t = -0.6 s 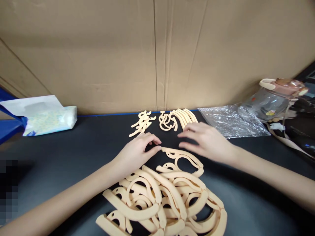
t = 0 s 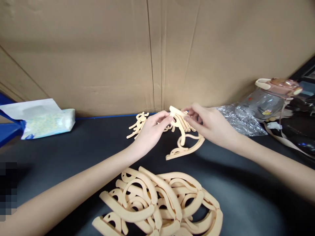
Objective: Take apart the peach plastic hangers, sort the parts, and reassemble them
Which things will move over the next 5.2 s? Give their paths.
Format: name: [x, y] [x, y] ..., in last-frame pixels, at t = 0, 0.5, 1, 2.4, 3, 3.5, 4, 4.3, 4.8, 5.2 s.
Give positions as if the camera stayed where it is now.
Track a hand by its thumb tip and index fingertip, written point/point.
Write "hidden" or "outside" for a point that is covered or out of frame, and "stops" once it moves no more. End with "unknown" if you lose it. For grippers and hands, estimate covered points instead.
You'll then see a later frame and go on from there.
peach folding hanger: [187, 136] [228, 152] [232, 113] [156, 148] [150, 138] [168, 121] [180, 125] [208, 135] [210, 124] [186, 125]
small peach hanger extension: hidden [183, 131] [142, 124] hidden hidden hidden hidden hidden hidden hidden
curved peach hanger arm: hidden hidden hidden [190, 98] [193, 115] hidden hidden hidden hidden hidden
peach hanger hook: hidden hidden hidden hidden hidden hidden hidden [173, 125] [166, 124] [167, 124]
left hand: [174, 116]/[173, 125] [179, 118]/[176, 130] [146, 117]/[141, 118] [174, 128]/[175, 135] [155, 115]/[157, 121] [165, 109]/[169, 117] [170, 117]/[171, 126] [177, 120]/[179, 126] [168, 117]/[166, 111] [192, 120]/[187, 125]
right hand: [184, 117]/[181, 115] [188, 107]/[186, 108] [216, 69]/[208, 75] [190, 102]/[191, 104] [188, 106]/[192, 110] [163, 125]/[167, 130] [177, 111]/[170, 108] [182, 105]/[181, 111] [199, 85]/[196, 94] [182, 94]/[177, 103]

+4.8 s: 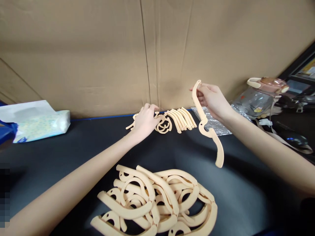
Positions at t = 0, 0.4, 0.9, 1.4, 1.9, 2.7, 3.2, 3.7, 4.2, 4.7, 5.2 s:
peach folding hanger: [204, 123] [181, 124] [170, 132] [167, 112] [161, 111] [156, 103] [155, 113] [158, 114] [183, 96] [198, 106] [189, 105]
small peach hanger extension: hidden hidden hidden hidden hidden hidden hidden hidden [150, 121] [139, 124] [138, 123]
left hand: [164, 117]/[162, 111] [186, 119]/[182, 124] [163, 118]/[170, 117] [160, 118]/[158, 118] [151, 115]/[151, 120] [151, 104]/[152, 106] [158, 109]/[161, 103] [159, 109]/[156, 121] [155, 112]/[150, 122] [143, 119]/[137, 118] [143, 129]/[143, 118]
right hand: [193, 85]/[191, 93] [177, 94]/[172, 102] [176, 119]/[177, 121] [168, 115]/[174, 121] [160, 111]/[168, 120] [161, 93]/[162, 103] [155, 112]/[160, 100] [165, 107]/[160, 109] [185, 86]/[184, 90] [202, 109]/[204, 106] [194, 113]/[194, 113]

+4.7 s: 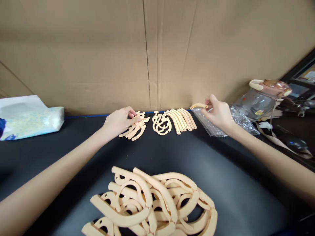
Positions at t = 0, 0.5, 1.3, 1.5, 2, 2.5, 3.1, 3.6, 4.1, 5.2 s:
peach folding hanger: [199, 106] [190, 105] [186, 117] hidden hidden hidden hidden hidden hidden hidden
peach folding hanger: [128, 195] [128, 195] [128, 195] [128, 195] [128, 195] [137, 186] [148, 174] [181, 135] [204, 117] [149, 118]
small peach hanger extension: hidden hidden hidden hidden hidden hidden hidden [140, 130] [147, 126] hidden
left hand: [142, 118]/[135, 117] [141, 129]/[142, 117] [153, 159]/[158, 147] [153, 159]/[158, 148] [149, 168]/[156, 147] unknown
right hand: [204, 110]/[206, 106] [195, 113]/[195, 114] [184, 121]/[185, 116] [183, 122]/[182, 114] [174, 125]/[173, 114] [164, 189]/[170, 177] [150, 161]/[158, 163] [165, 105]/[161, 103] [179, 83]/[173, 87] [164, 108]/[163, 109]

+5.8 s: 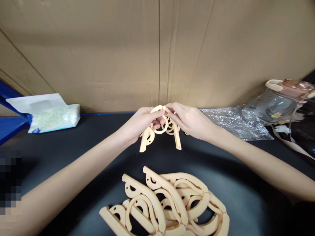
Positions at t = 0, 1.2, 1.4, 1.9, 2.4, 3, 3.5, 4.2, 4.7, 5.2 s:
peach folding hanger: [160, 120] [165, 125] [167, 125] [172, 114] [188, 121] [225, 120] [224, 125] [219, 125] [225, 126] [224, 126]
left hand: [168, 112]/[164, 122] [161, 105]/[173, 107] [166, 110]/[174, 105] [166, 108]/[163, 111] [176, 110]/[173, 117] [176, 115]/[174, 120] [172, 119]/[168, 111] [182, 128]/[178, 122] [180, 125]/[179, 125] [154, 106]/[156, 112]
right hand: [169, 114]/[166, 113] [185, 106]/[185, 111] [183, 107]/[185, 112] [167, 110]/[167, 111] [179, 102]/[174, 99] [200, 85]/[193, 91] [197, 84]/[192, 84] [197, 82]/[190, 82] [201, 78]/[196, 78] [203, 78]/[195, 78]

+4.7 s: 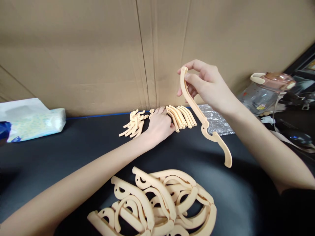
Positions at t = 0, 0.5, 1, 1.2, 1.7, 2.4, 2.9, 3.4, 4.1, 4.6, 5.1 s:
peach folding hanger: [204, 121] [204, 122] [191, 122] [179, 124] [148, 112] [154, 132] [177, 99] [180, 106] [180, 110] [184, 115] [184, 115]
small peach hanger extension: hidden [152, 107] [129, 124] [130, 126] hidden hidden hidden hidden hidden hidden hidden
small peach hanger extension: hidden hidden hidden hidden hidden hidden [134, 113] [125, 126] hidden hidden hidden
left hand: [171, 123]/[170, 123] [140, 106]/[143, 112] [126, 124]/[124, 130] [128, 127]/[127, 132] [151, 113]/[151, 121] [155, 123]/[161, 130] [138, 107]/[139, 113] [131, 116]/[127, 118] [152, 139]/[151, 136] [144, 166]/[150, 154] [141, 176]/[141, 176]
right hand: [183, 75]/[178, 75] [185, 75]/[177, 75] [183, 81]/[173, 77] [180, 85]/[176, 84] [172, 95]/[171, 88] [163, 127]/[160, 125] [177, 98]/[177, 103] [175, 103]/[177, 106] [190, 116]/[188, 118] [191, 123]/[182, 124] [166, 164]/[162, 161]

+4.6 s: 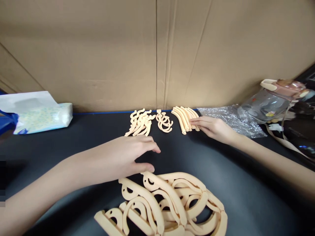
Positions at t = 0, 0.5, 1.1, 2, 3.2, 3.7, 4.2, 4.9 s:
peach folding hanger: [164, 199] [164, 199] [176, 138] [236, 114] [162, 120] [156, 126] [151, 130] [182, 124]
curved peach hanger arm: hidden hidden hidden hidden hidden [195, 111] [196, 119] hidden
left hand: [154, 166]/[159, 155] [150, 177]/[149, 176] [167, 107]/[167, 115] [144, 111]/[141, 116] [173, 124]/[171, 126] [171, 114]/[171, 123] [161, 100]/[156, 118] [174, 112]/[175, 124]
right hand: [200, 126]/[190, 125] [177, 166]/[172, 163] [170, 108]/[174, 115] [215, 63]/[211, 68] [184, 117]/[175, 117] [190, 104]/[192, 110] [179, 102]/[178, 115] [182, 102]/[176, 101]

